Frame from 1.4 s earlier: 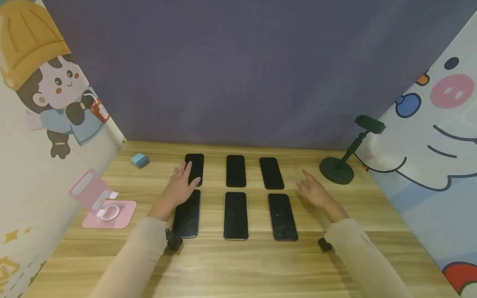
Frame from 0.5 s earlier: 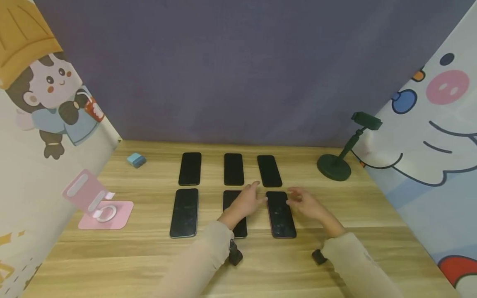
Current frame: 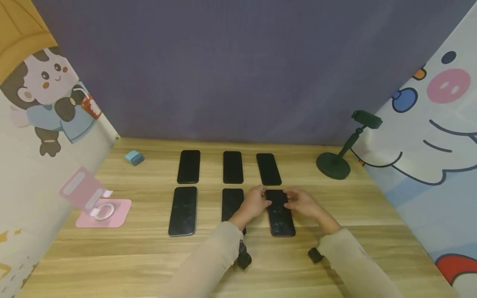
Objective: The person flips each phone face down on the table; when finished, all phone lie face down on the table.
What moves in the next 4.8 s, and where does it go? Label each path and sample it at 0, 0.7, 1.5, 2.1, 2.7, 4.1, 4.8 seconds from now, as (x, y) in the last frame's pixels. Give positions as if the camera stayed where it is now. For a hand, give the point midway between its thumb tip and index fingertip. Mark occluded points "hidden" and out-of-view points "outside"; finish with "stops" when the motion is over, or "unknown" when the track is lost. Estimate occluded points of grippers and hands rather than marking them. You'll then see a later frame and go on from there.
left hand: (272, 197) (272, 200) (281, 193) (280, 188) (274, 191) (269, 197) (232, 189)
right hand: (287, 200) (287, 198) (285, 189) (283, 188) (280, 195) (283, 199) (257, 194)

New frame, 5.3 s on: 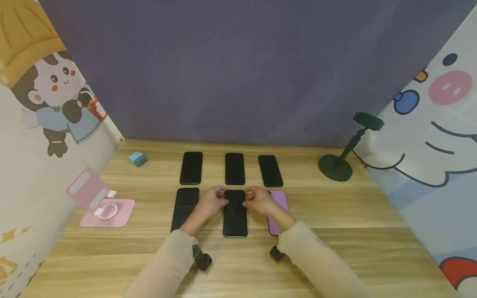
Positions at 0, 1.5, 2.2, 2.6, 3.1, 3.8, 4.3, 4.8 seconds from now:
left hand: (229, 197) (235, 196) (242, 191) (241, 189) (237, 186) (228, 195) (229, 198) (208, 191)
right hand: (245, 199) (246, 193) (247, 190) (245, 189) (240, 192) (240, 199) (240, 199) (222, 195)

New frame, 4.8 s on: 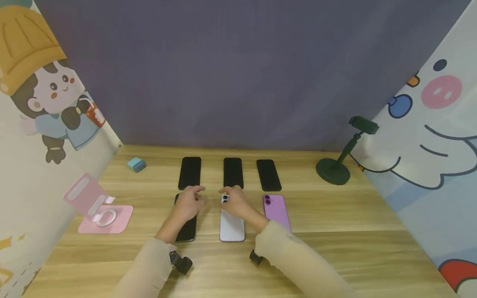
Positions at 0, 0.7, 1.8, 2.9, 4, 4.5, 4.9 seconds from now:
left hand: (207, 196) (178, 204) (184, 199) (184, 191) (176, 202) (176, 204) (204, 191)
right hand: (221, 199) (193, 203) (192, 197) (187, 198) (191, 202) (191, 203) (210, 194)

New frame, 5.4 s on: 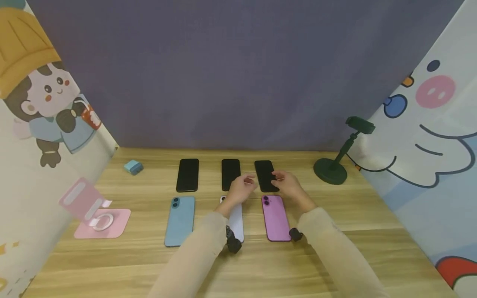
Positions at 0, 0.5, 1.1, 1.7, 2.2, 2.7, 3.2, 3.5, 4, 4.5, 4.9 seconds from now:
left hand: (258, 181) (265, 183) (265, 184) (266, 184) (273, 179) (273, 176) (271, 173) (268, 176) (264, 182) stops

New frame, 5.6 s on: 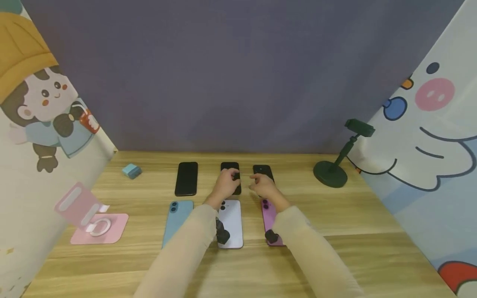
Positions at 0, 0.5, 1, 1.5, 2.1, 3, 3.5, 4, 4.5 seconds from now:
left hand: (241, 176) (226, 184) (226, 186) (227, 185) (235, 179) (233, 175) (230, 176) (226, 182) (224, 186)
right hand: (252, 182) (239, 184) (240, 187) (239, 182) (241, 177) (237, 177) (236, 182) stops

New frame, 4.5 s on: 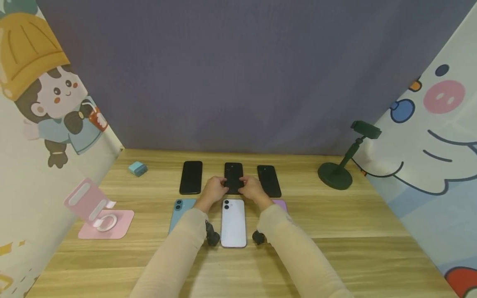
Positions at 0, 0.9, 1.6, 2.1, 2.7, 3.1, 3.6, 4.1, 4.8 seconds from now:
left hand: (229, 185) (184, 183) (184, 186) (185, 185) (191, 180) (191, 176) (191, 174) (185, 177) (182, 183)
right hand: (240, 185) (196, 186) (199, 185) (197, 181) (197, 177) (196, 176) (192, 180) (195, 184) (195, 186)

